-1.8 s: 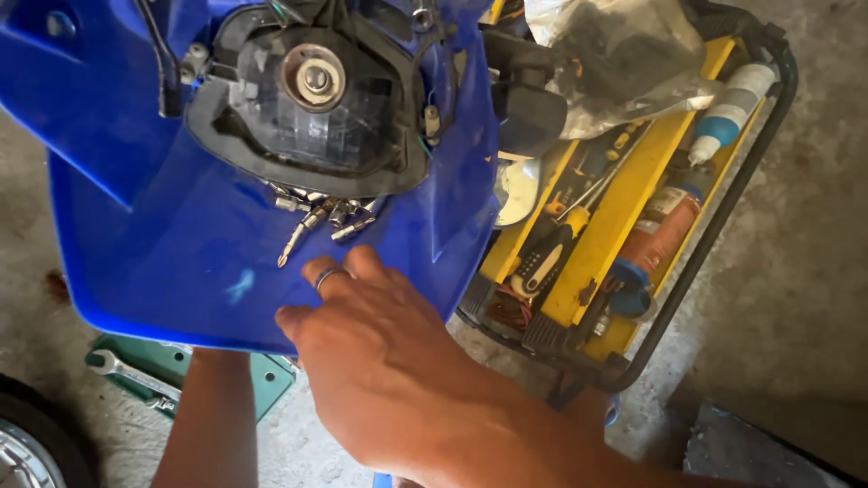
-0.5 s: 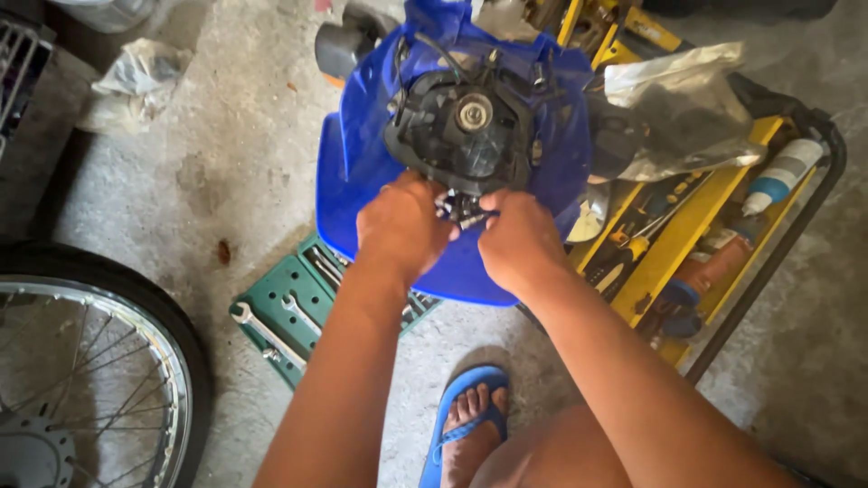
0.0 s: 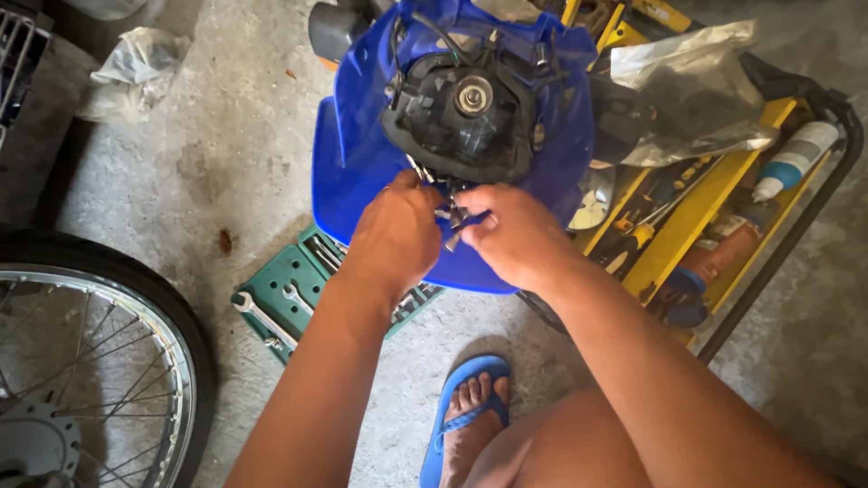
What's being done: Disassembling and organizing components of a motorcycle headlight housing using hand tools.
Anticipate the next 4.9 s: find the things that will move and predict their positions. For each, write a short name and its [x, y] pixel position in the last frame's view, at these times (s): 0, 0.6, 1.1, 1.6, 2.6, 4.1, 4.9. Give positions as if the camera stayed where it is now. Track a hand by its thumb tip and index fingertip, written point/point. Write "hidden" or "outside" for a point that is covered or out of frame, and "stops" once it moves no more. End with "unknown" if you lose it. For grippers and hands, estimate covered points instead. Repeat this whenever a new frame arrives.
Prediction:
short chrome bit socket: hidden [411, 186] [375, 220] [355, 261] [344, 280] hidden [383, 312]
slim chrome bit socket: [469, 221] [437, 230] [427, 238] [415, 246] hidden hidden hidden
left hand: [420, 220]/[438, 205] [409, 199]/[407, 177] [387, 217]/[402, 192] [349, 262]/[357, 223] [336, 285]/[342, 269] [418, 289]/[414, 268] [384, 320]/[392, 296]
right hand: [471, 227]/[457, 203] [455, 233]/[458, 222] [454, 236]/[451, 222] [424, 246]/[409, 232] [571, 151]/[674, 98] [443, 242]/[432, 234] [433, 236]/[421, 229]

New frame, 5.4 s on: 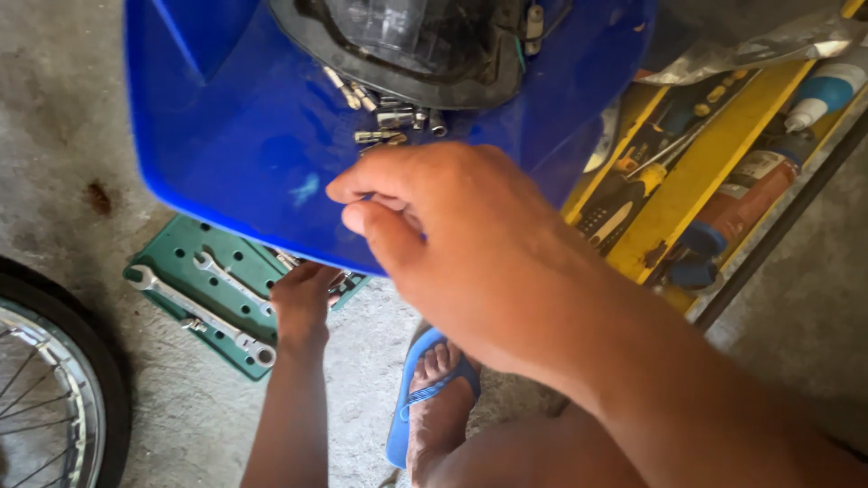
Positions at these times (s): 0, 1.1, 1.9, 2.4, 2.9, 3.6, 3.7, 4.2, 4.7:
bunch of chrome bit sockets: [380, 138] hidden hidden [313, 184] [258, 310] [182, 426] [185, 418] [163, 434] [226, 406]
wide chrome socket: [395, 119] hidden hidden hidden hidden hidden hidden hidden [262, 400]
left hand: [333, 260]/[334, 258] [408, 140]/[399, 99] [371, 148]/[381, 124] [305, 218]/[292, 203] [225, 362]/[216, 319] [139, 481]/[159, 415] [141, 474]/[158, 411] [141, 480]/[138, 438] [206, 455]/[204, 392]
right hand: [341, 210]/[325, 192] [439, 149]/[401, 96] [434, 140]/[413, 119] [411, 139]/[412, 136] [419, 135]/[429, 131] [385, 4]/outside [377, 75]/outside [455, 146]/[459, 120] [270, 401]/[230, 376]

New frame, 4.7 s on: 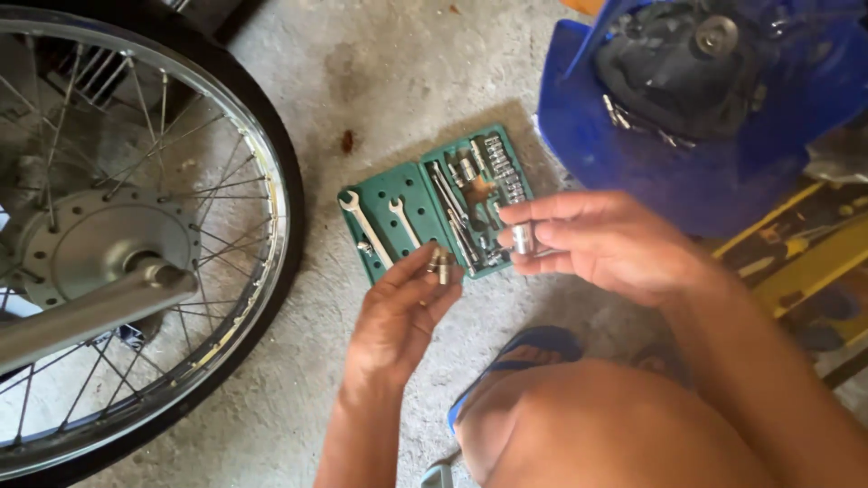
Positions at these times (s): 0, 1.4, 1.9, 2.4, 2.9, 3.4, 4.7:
bunch of chrome bit sockets: [441, 264] [500, 248] [496, 245] [490, 235] [501, 221] hidden hidden
left hand: [429, 280]/[434, 248] [502, 231]/[505, 233] [497, 234]/[499, 233] [486, 232]/[492, 226] [499, 221]/[510, 217] [456, 250]/[456, 245] [494, 208]/[488, 216]
right hand: [548, 229]/[512, 217] [517, 243]/[515, 238] [542, 243]/[541, 238] [535, 231]/[534, 224] [526, 234]/[531, 241] [537, 254]/[537, 252] [535, 251]/[528, 252]

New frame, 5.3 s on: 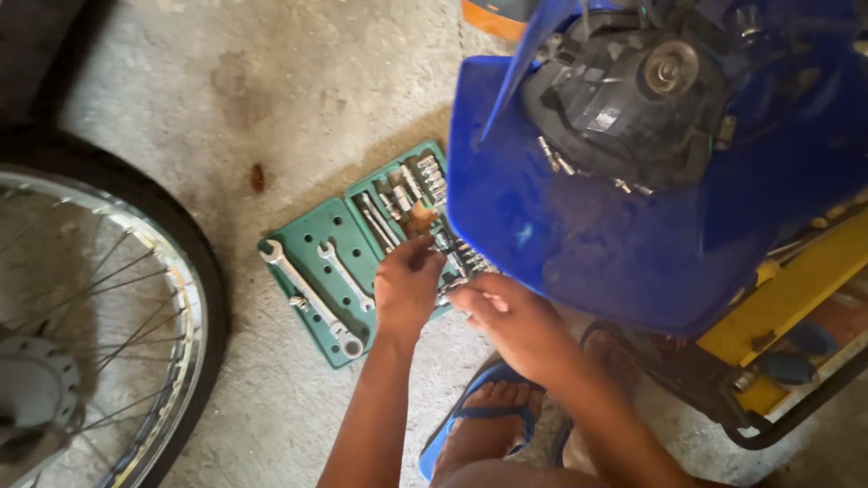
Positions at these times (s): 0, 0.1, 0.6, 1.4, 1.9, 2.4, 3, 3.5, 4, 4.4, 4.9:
blue headlight housing: [644, 142] [644, 142] [644, 142] [644, 142] [644, 142] [651, 130] [673, 103] [646, 102] stops
small chrome bit socket: [632, 187] [632, 187] [632, 187] [632, 187] hidden hidden hidden hidden hidden [613, 171] hidden
left hand: [437, 258]/[428, 242] [426, 260]/[417, 244] [363, 346]/[361, 331] [498, 239]/[502, 220] [606, 191]/[577, 164] [570, 136]/[523, 104] [550, 151]/[539, 103] [568, 196]/[576, 161] [592, 204]/[600, 156] [588, 206]/[594, 170] [589, 201]/[591, 196]
right hand: [460, 299]/[454, 302] [470, 297]/[458, 299] [481, 341]/[469, 337] [642, 221]/[639, 199] [618, 238]/[624, 205] outside [833, 141]/[824, 155] [846, 145]/outside [633, 195]/[623, 179] [626, 189]/[619, 171] [621, 183]/[617, 168]

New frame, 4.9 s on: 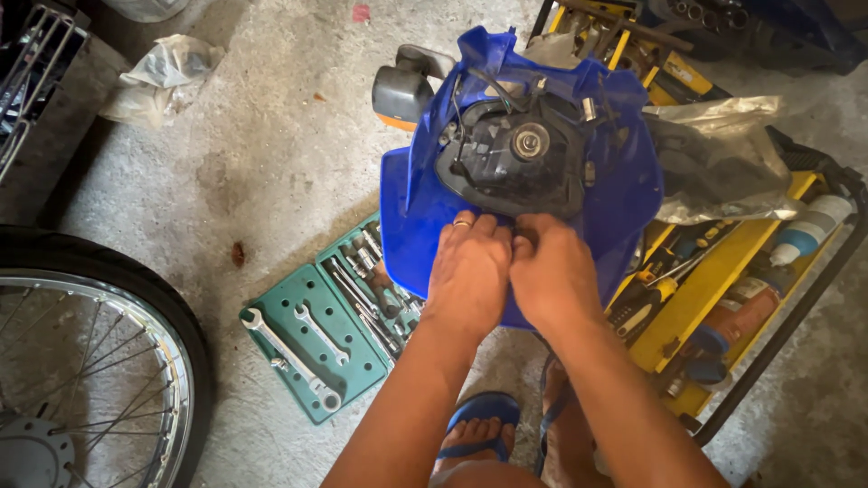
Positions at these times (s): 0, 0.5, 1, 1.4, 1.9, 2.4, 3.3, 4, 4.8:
pair of chrome bit sockets: hidden hidden hidden [414, 243] [305, 333] [385, 368] hidden hidden hidden
small chrome bit socket: hidden hidden hidden [507, 241] [394, 359] [438, 335] hidden hidden hidden
left hand: [501, 252]/[504, 247] [498, 252]/[505, 242] [496, 264]/[505, 248] [420, 259]/[419, 232] [309, 334]/[311, 315] [370, 345]/[373, 333] [350, 333]/[352, 328] [340, 371]/[342, 366] [405, 326]/[413, 320]
right hand: [525, 235]/[523, 223] [517, 246]/[516, 236] [520, 261]/[510, 237] [514, 243]/[500, 227] [400, 367]/[391, 367] [446, 324]/[447, 328] [470, 352]/[466, 348] [467, 347]/[460, 342] [470, 342]/[461, 339]

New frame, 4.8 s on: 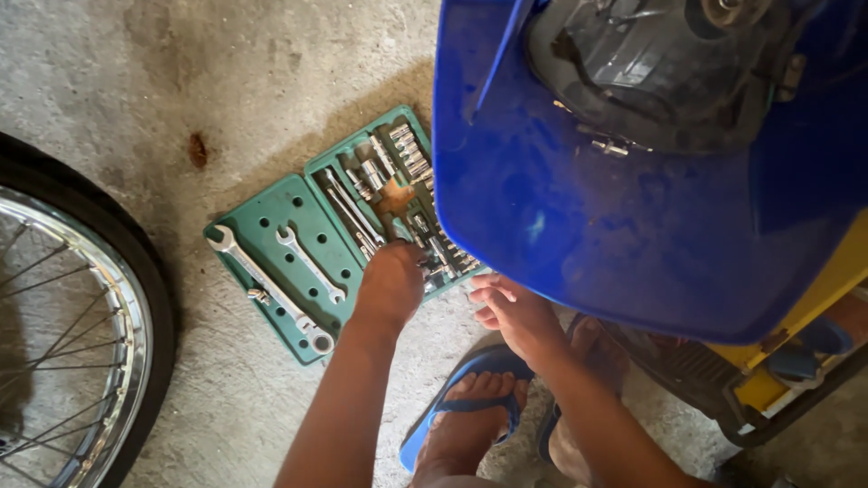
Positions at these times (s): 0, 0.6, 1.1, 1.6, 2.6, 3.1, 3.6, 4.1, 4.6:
left hand: [412, 267]/[422, 260] [426, 277]/[426, 268] [421, 271]/[417, 265] [412, 245]/[397, 242] [459, 217]/[433, 204] [314, 265]/[303, 256] [402, 253]/[392, 246] [421, 246]/[410, 236] [426, 280]/[415, 268]
right hand: [487, 289]/[475, 284] [497, 292]/[486, 289] [472, 281]/[465, 276] [457, 265]/[465, 261] [479, 267]/[495, 256] [480, 275]/[486, 272] [475, 262]/[472, 268] [460, 268]/[459, 272] [472, 269]/[472, 260]

